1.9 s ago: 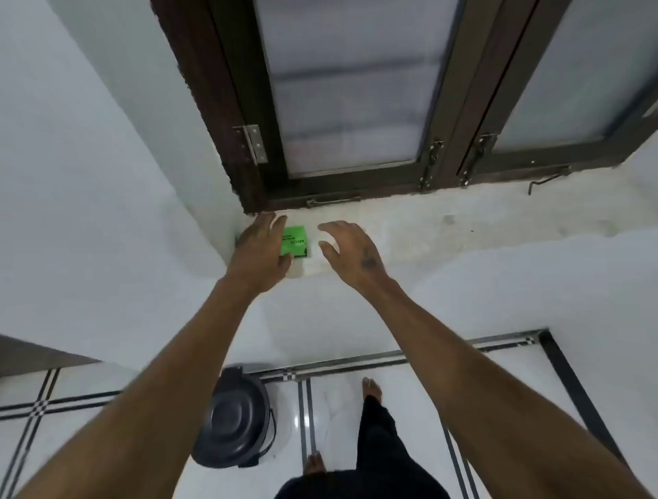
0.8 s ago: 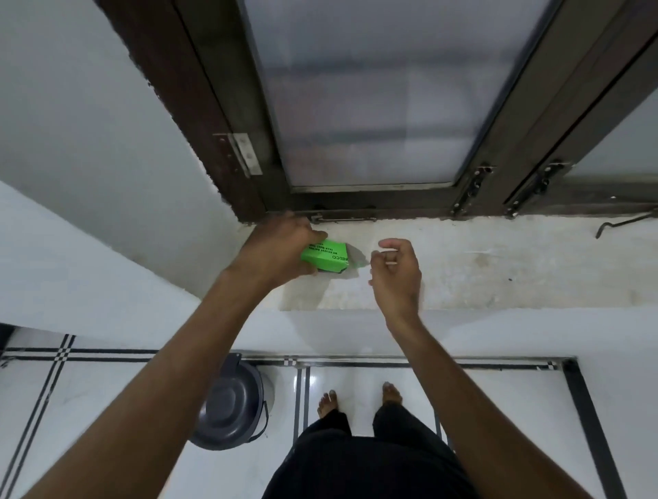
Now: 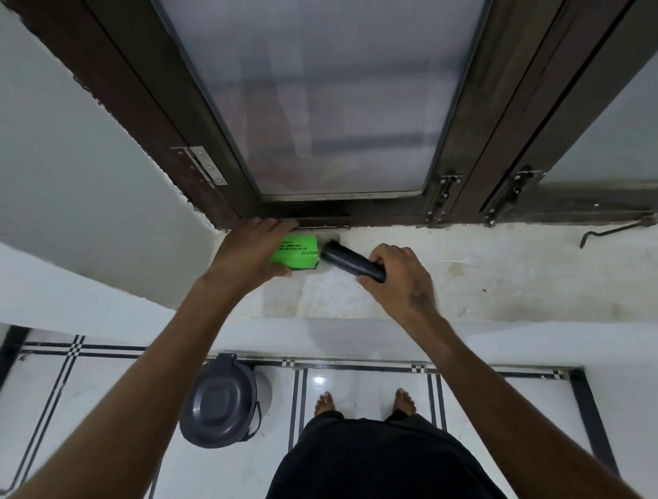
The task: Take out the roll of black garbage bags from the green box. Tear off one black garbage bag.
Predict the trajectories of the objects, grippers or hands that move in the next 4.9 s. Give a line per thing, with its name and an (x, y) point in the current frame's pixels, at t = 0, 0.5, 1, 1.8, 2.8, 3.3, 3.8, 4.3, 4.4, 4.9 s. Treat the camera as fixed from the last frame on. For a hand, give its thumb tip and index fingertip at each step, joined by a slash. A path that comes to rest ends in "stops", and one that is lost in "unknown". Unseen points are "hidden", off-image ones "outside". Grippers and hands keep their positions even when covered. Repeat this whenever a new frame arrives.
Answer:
green cardboard box: (288, 251) (264, 268) stops
roll of black garbage bags: (355, 262) (364, 262) (399, 254) (421, 265) (422, 275) (431, 276) (430, 279) (432, 277) (426, 274) (396, 249)
single black garbage bag: hidden hidden hidden (529, 251) (580, 272) (568, 279) (613, 269) (594, 284) (591, 281) (620, 282)
left hand: (290, 274)/(294, 220) (303, 254)/(308, 253) (373, 219)/(408, 244) (446, 241)/(447, 246) (441, 273)/(447, 265) (452, 277)/(454, 271) (445, 260)/(455, 269) (442, 264)/(451, 270) (438, 260)/(444, 265) (401, 231)/(406, 238)
right hand: (360, 275)/(372, 262) (364, 281)/(371, 268) (413, 242)/(412, 256) (642, 224)/(645, 240) (458, 270)/(458, 267) (511, 266)/(525, 255) (476, 265)/(473, 232) (452, 264)/(462, 271) (455, 261)/(463, 262) (509, 245)/(517, 260)

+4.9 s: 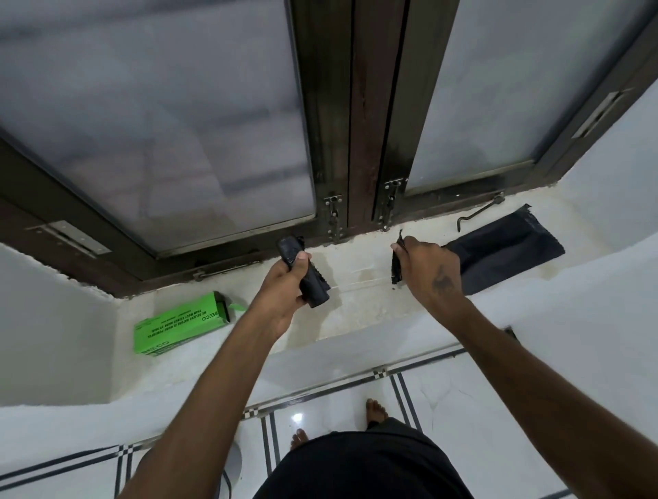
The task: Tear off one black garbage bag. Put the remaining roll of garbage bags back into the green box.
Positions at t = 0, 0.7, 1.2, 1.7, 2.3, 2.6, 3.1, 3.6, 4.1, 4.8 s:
green cardboard box: (182, 323) (182, 323) (182, 323) (182, 323) (182, 323) (182, 323) (182, 323) (182, 323) (188, 319) (211, 315)
roll of black garbage bags: (304, 272) (325, 267) (337, 267) (336, 271) (321, 268) (212, 283) (275, 301) (246, 306) (268, 311) (248, 293)
single black garbage bag: (485, 253) (469, 259) (471, 255) (473, 254) (466, 254) (465, 250) (440, 250) stops
left hand: (303, 254)/(311, 259) (323, 246)/(335, 257) (335, 243)/(350, 260) (331, 250)/(349, 265) (322, 262)/(339, 275) (208, 277)/(227, 292) (278, 282)/(283, 281) (236, 300)/(224, 298) (195, 338)/(175, 300) (219, 333)/(202, 297)
right hand: (398, 243)/(410, 253) (406, 264)/(404, 262) (400, 238)/(393, 235) (411, 251)/(406, 251) (412, 272)/(405, 267) (407, 259)/(404, 261) (352, 257)/(357, 224) (261, 323)/(260, 296) (276, 317)/(277, 302) (247, 300)/(253, 295)

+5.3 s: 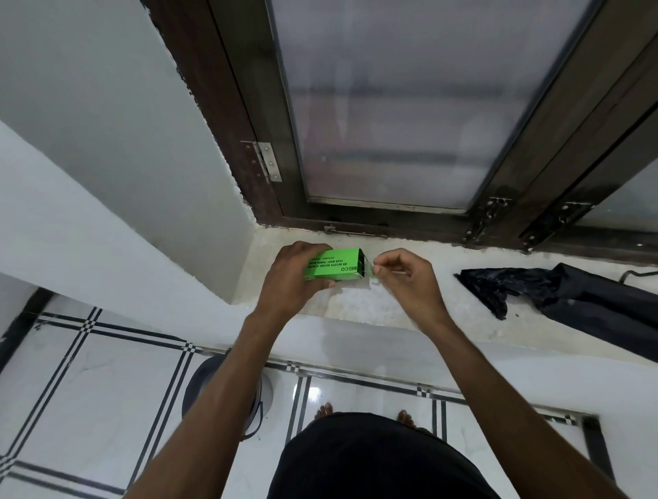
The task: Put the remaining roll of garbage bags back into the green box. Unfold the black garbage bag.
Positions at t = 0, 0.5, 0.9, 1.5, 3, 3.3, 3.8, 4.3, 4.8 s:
single black garbage bag: (574, 296) (574, 296) (574, 296) (550, 297) outside outside outside outside outside
left hand: (332, 284)/(327, 247) (328, 288)/(324, 251) (384, 263)/(375, 231) (639, 324)/(644, 327) outside outside outside outside outside
right hand: (377, 270)/(376, 264) (356, 275)/(358, 262) (513, 279)/(501, 275) outside outside outside outside outside outside

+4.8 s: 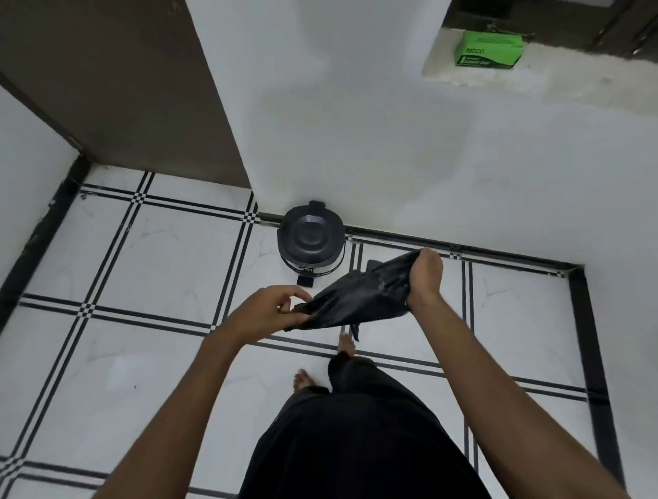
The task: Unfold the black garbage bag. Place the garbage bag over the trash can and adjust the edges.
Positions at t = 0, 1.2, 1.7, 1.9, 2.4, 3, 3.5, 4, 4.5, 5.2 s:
single black garbage bag: (360, 295) (250, 204) (242, 209) (246, 205) (250, 194) (253, 201) (280, 175) (269, 185) (277, 199) (303, 215)
left hand: (305, 315)/(311, 305) (245, 175)/(253, 167) (220, 198)/(225, 173) (219, 200)/(229, 179) (228, 171)/(239, 150) (201, 187)/(202, 182) (211, 171)/(221, 168) (199, 170)/(204, 171) (213, 183)/(211, 178) (272, 209)/(276, 196)
right hand: (422, 258)/(417, 258) (275, 199)/(268, 195) (302, 176)/(290, 169) (301, 181)/(291, 178) (281, 193)/(280, 189) (327, 206)/(313, 205) (337, 195)/(349, 187) (351, 203)/(351, 197) (348, 221)/(351, 209) (340, 226)/(342, 216)

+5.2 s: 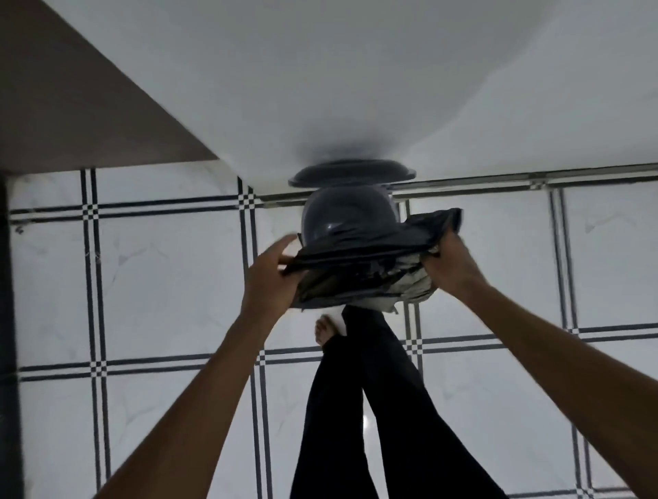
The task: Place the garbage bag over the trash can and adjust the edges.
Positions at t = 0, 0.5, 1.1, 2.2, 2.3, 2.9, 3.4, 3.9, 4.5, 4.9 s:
single black garbage bag: (365, 265) (346, 255) (352, 244) (345, 213) (346, 215) (346, 220) (343, 221) (346, 223) stops
left hand: (306, 268)/(303, 237) (309, 254)/(307, 254) (311, 224)/(313, 229) (295, 217)/(304, 213) (301, 216)/(308, 218) (300, 246)/(301, 247) (294, 238)/(303, 241) (311, 265)/(307, 257) (315, 272)/(315, 268) (310, 273)/(308, 267)
right hand: (427, 257)/(422, 230) (390, 234)/(390, 229) (395, 214)/(393, 209) (397, 209)/(385, 204) (399, 216)/(385, 209) (402, 240)/(402, 235) (395, 256)/(396, 251) (396, 259)/(393, 258) (392, 264)/(392, 262) (391, 262)/(390, 261)

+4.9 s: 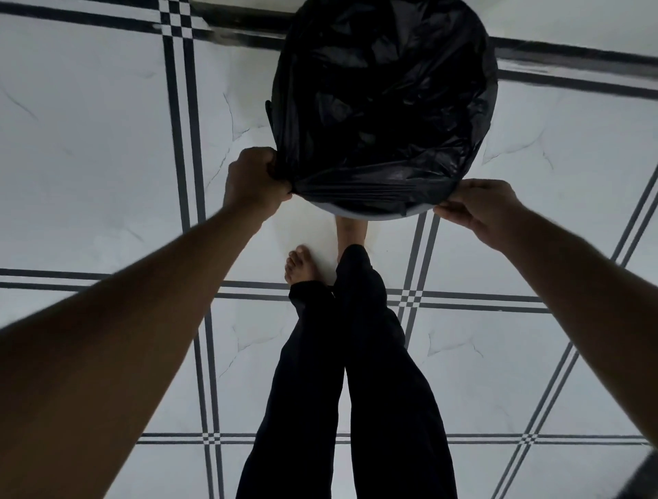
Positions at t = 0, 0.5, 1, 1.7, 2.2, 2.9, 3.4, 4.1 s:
left hand: (287, 192)/(285, 180) (284, 180)/(290, 192) (319, 191)/(311, 206) (315, 209)/(316, 211) (316, 207)/(309, 196) (274, 142)/(270, 152) (268, 163)/(274, 157) (291, 190)/(296, 187)
right hand: (443, 195)/(443, 193) (451, 198)/(442, 187) (421, 190)/(427, 198) (429, 217)/(426, 217) (461, 193)/(441, 186) (391, 153)/(376, 152) (387, 184)/(380, 160) (397, 175)/(385, 160)

